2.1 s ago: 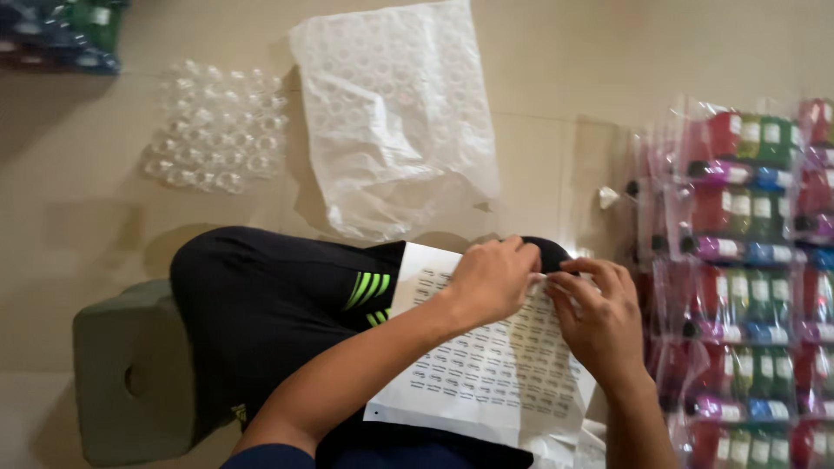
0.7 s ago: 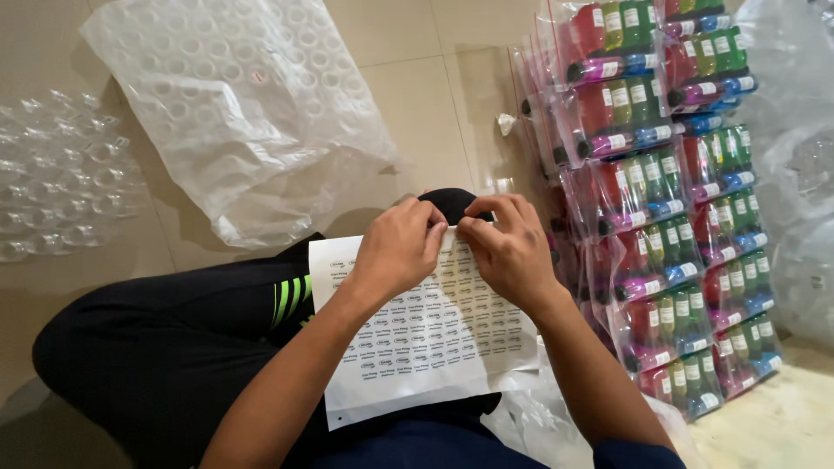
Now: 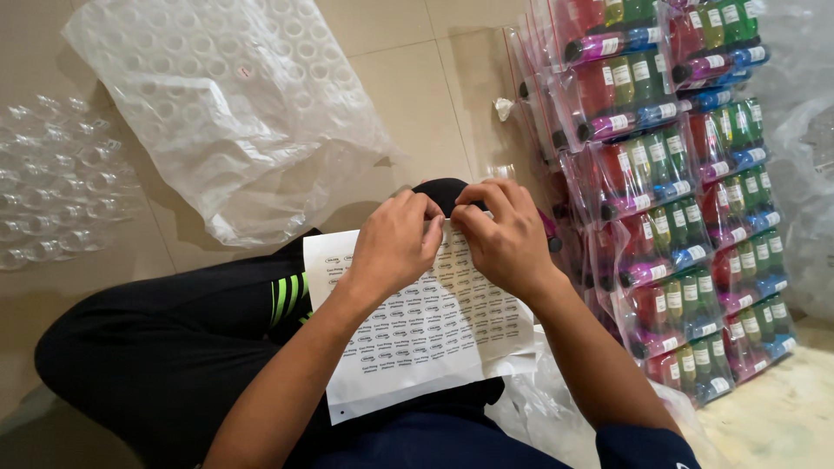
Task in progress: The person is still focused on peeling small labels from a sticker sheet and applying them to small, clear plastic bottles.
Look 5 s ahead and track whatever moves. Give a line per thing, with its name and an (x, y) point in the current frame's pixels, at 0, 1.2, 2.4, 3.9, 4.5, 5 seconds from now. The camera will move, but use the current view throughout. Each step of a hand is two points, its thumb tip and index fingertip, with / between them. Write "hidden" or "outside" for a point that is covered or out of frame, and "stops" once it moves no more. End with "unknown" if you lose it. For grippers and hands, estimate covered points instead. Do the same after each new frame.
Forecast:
left hand: (439, 219)/(434, 220) (446, 221)/(438, 221) (454, 227)/(450, 228) (471, 241)/(463, 233) (450, 236)/(452, 234) (305, 174)/(306, 174)
right hand: (456, 216)/(457, 219) (453, 216)/(461, 218) (472, 224)/(470, 218) (478, 229)/(474, 228) (460, 228)/(465, 233) (499, 226)/(503, 225)

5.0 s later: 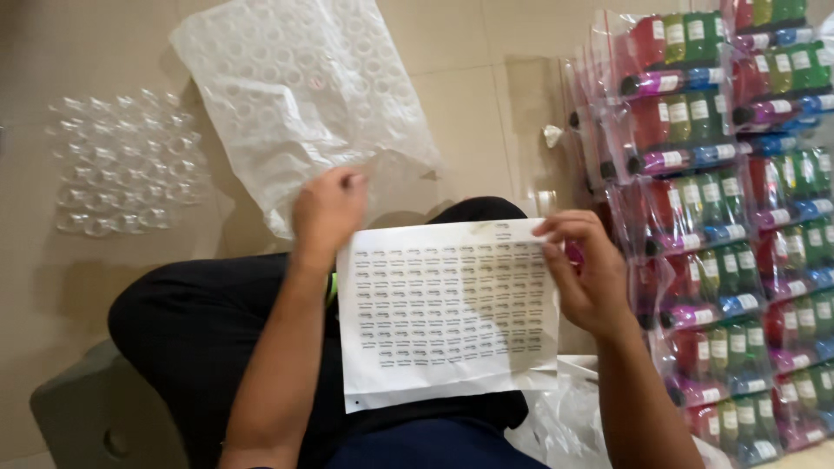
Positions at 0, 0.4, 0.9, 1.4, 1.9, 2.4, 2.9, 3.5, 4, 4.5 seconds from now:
small clear plastic bottle: hidden hidden (312, 163) (260, 106) (268, 98) (282, 96) (293, 100) stops
small printed label: (538, 242) (538, 243) (445, 107) (297, 100) (306, 107) (303, 118) stops
left hand: (359, 178)/(359, 179) (318, 169)/(323, 159) (292, 138)/(308, 142) (250, 106)/(256, 79) (270, 124)/(266, 90) (273, 119)/(278, 91) (281, 121)/(293, 94) (281, 122)/(294, 94) (287, 124)/(297, 95) (289, 125)/(300, 97)
right hand: (544, 244)/(548, 244) (553, 239)/(556, 237) (446, 109)/(461, 86) (312, 100)/(309, 93) (311, 103)/(315, 90) (306, 108)/(313, 77) (306, 113)/(315, 76) (304, 113)/(314, 81) (308, 111)/(318, 81) (311, 112)/(317, 83)

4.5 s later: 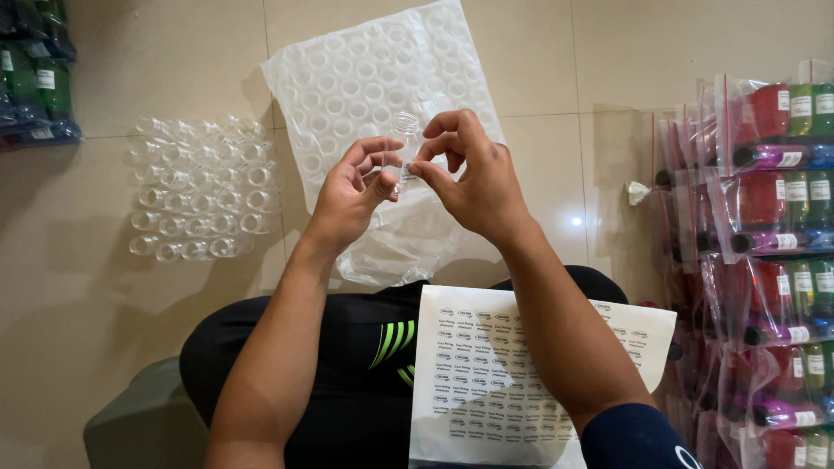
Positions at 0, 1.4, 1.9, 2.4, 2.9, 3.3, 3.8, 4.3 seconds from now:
small clear plastic bottle: (397, 152) (353, 191) (238, 255) (239, 245) (245, 240) stops
small printed label: (405, 173) (367, 209) hidden hidden hidden hidden hidden hidden
left hand: (390, 174)/(395, 140) (359, 191)/(341, 165) (248, 261)/(231, 241) (251, 257)/(241, 238) (251, 254)/(242, 236) (253, 252)/(240, 234) (401, 263)/(402, 248) (397, 186)/(398, 181)
right hand: (417, 165)/(431, 137) (376, 214)/(367, 176) (378, 209)/(371, 183) (383, 210)/(376, 192) (388, 207)/(381, 192) (390, 205)/(384, 190) (413, 165)/(412, 160) (420, 158)/(419, 156)

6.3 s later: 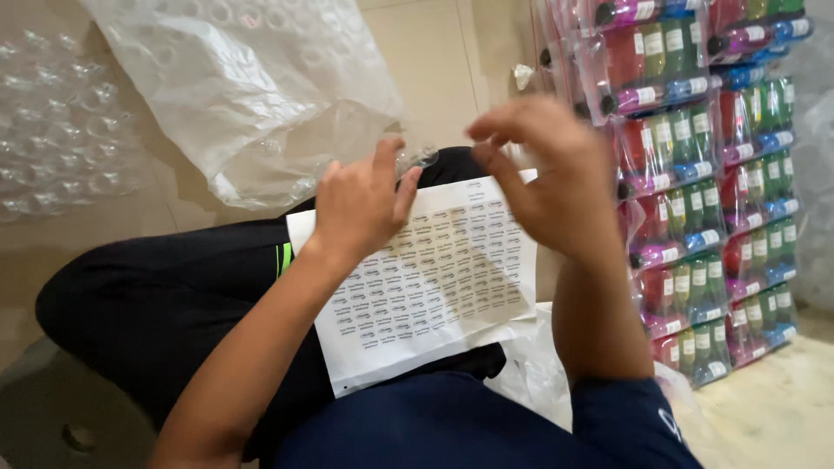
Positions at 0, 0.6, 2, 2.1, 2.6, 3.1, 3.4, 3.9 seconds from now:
small clear plastic bottle: (414, 154) (434, 139) (403, 102) (374, 101) outside outside stops
small printed label: (476, 193) hidden (474, 131) (460, 104) outside (245, 14) (250, 10) (247, 21)
left hand: (417, 170)/(400, 143) (456, 178)/(455, 170) (418, 134)/(385, 97) (389, 115)/(345, 66) (201, 40)/outside (214, 37)/outside (218, 38)/outside (224, 40)/outside
right hand: (488, 141)/(479, 135) (479, 193)/(470, 183) (492, 121)/(491, 117) (471, 91)/(473, 79) outside (238, 9)/outside (252, 2)/outside (252, 9)/(256, 3)

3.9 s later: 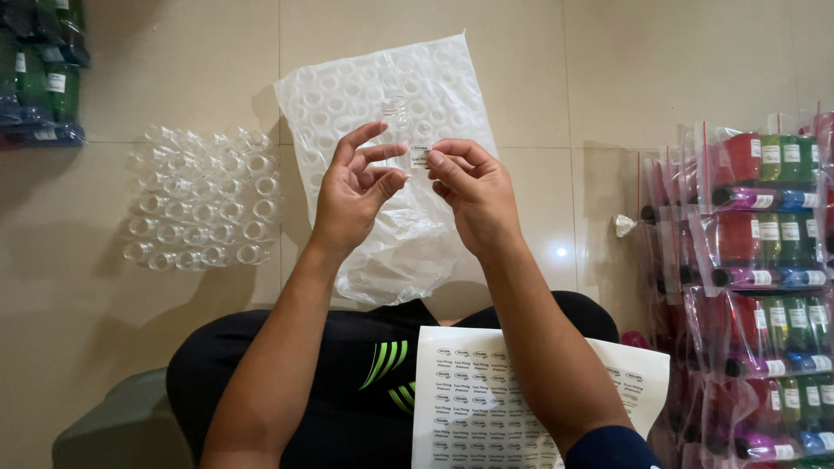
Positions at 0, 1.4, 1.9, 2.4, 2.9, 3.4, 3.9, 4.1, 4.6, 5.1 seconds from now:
small clear plastic bottle: (397, 135) (404, 141) (405, 143) (407, 143) (406, 146) (405, 150) (397, 171) (368, 175) (72, 277) (134, 274)
left hand: (404, 173)/(378, 123) (398, 176)/(388, 126) (398, 175)/(390, 127) (398, 176)/(390, 127) (396, 176)/(388, 127) (396, 173)/(395, 130) (390, 175)/(390, 142) (374, 190)/(353, 158) (85, 286)/(48, 276) (153, 282)/(124, 269)
right hand: (434, 154)/(434, 148) (424, 158)/(428, 148) (423, 157)/(428, 147) (421, 157)/(427, 148) (419, 158)/(428, 148) (414, 161)/(425, 153) (405, 174)/(408, 157) (387, 199)/(387, 181) (383, 206)/(380, 196) (387, 211)/(388, 201)

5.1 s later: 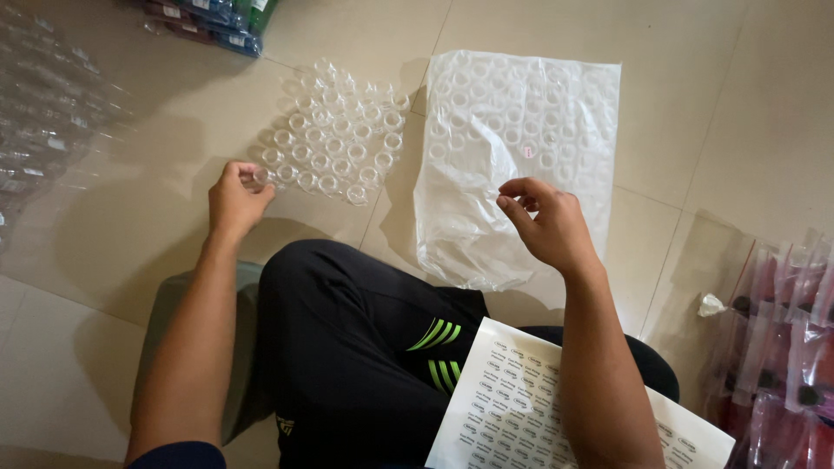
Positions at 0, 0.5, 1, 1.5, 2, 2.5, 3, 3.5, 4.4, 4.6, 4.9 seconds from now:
white sticker sheet: (567, 433) (567, 433) (539, 438) (562, 458) (606, 462) outside outside (664, 384) (614, 357) (609, 357) (602, 346)
left hand: (271, 190)/(254, 171) (297, 194)/(287, 175) (526, 343)/(532, 329) (539, 348)/(541, 323) (523, 333)/(489, 329) (468, 395)/(468, 367) (426, 434)/(414, 367) (503, 372)/(513, 318) (483, 350)/(496, 304) (479, 349)/(491, 300) (476, 346)/(484, 300)
right hand: (502, 201)/(505, 193) (522, 186)/(524, 176) outside (667, 425)/(691, 388) (739, 456)/(770, 449) outside outside outside (655, 468)/(692, 451) (651, 468)/(691, 448) (635, 466)/(652, 458)

